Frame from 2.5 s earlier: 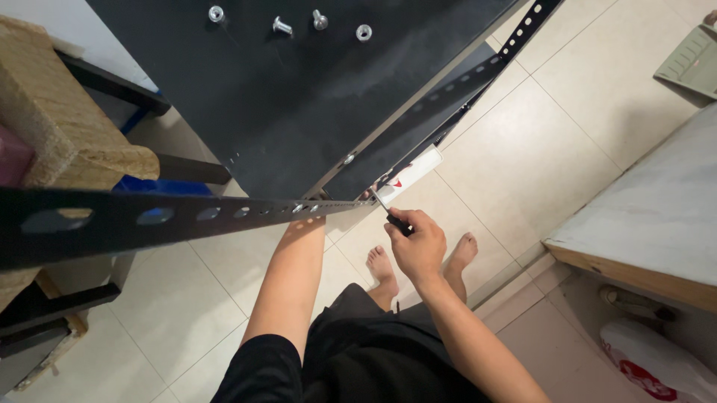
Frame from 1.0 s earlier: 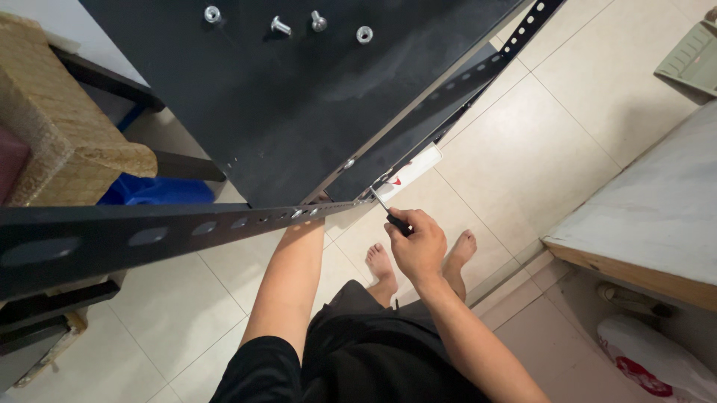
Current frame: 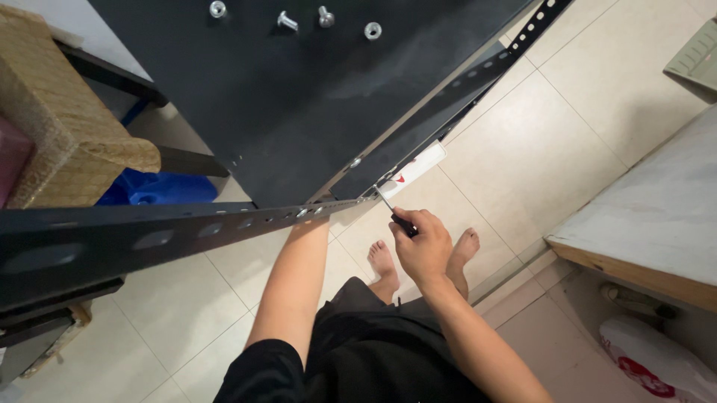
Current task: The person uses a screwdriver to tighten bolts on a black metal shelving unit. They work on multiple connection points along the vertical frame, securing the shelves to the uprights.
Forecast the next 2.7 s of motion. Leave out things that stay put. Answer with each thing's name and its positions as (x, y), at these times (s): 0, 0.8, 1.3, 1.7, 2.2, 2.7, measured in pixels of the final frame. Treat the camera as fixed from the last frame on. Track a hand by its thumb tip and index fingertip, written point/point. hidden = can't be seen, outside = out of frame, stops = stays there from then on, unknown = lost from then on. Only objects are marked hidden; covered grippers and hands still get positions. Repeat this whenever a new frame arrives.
small black-handled screwdriver: (395, 217) (443, 254) (558, 215) (564, 213) (541, 197) (422, 222)
left hand: (316, 156)/(326, 155) (407, 189)/(419, 220) outside outside (448, 128)/(473, 119) (326, 208)/(324, 198)
right hand: (393, 223)/(396, 212) (440, 261)/(441, 248) (562, 233)/(554, 206) (573, 234)/(560, 205) (553, 220)/(535, 191) (425, 232)/(415, 214)

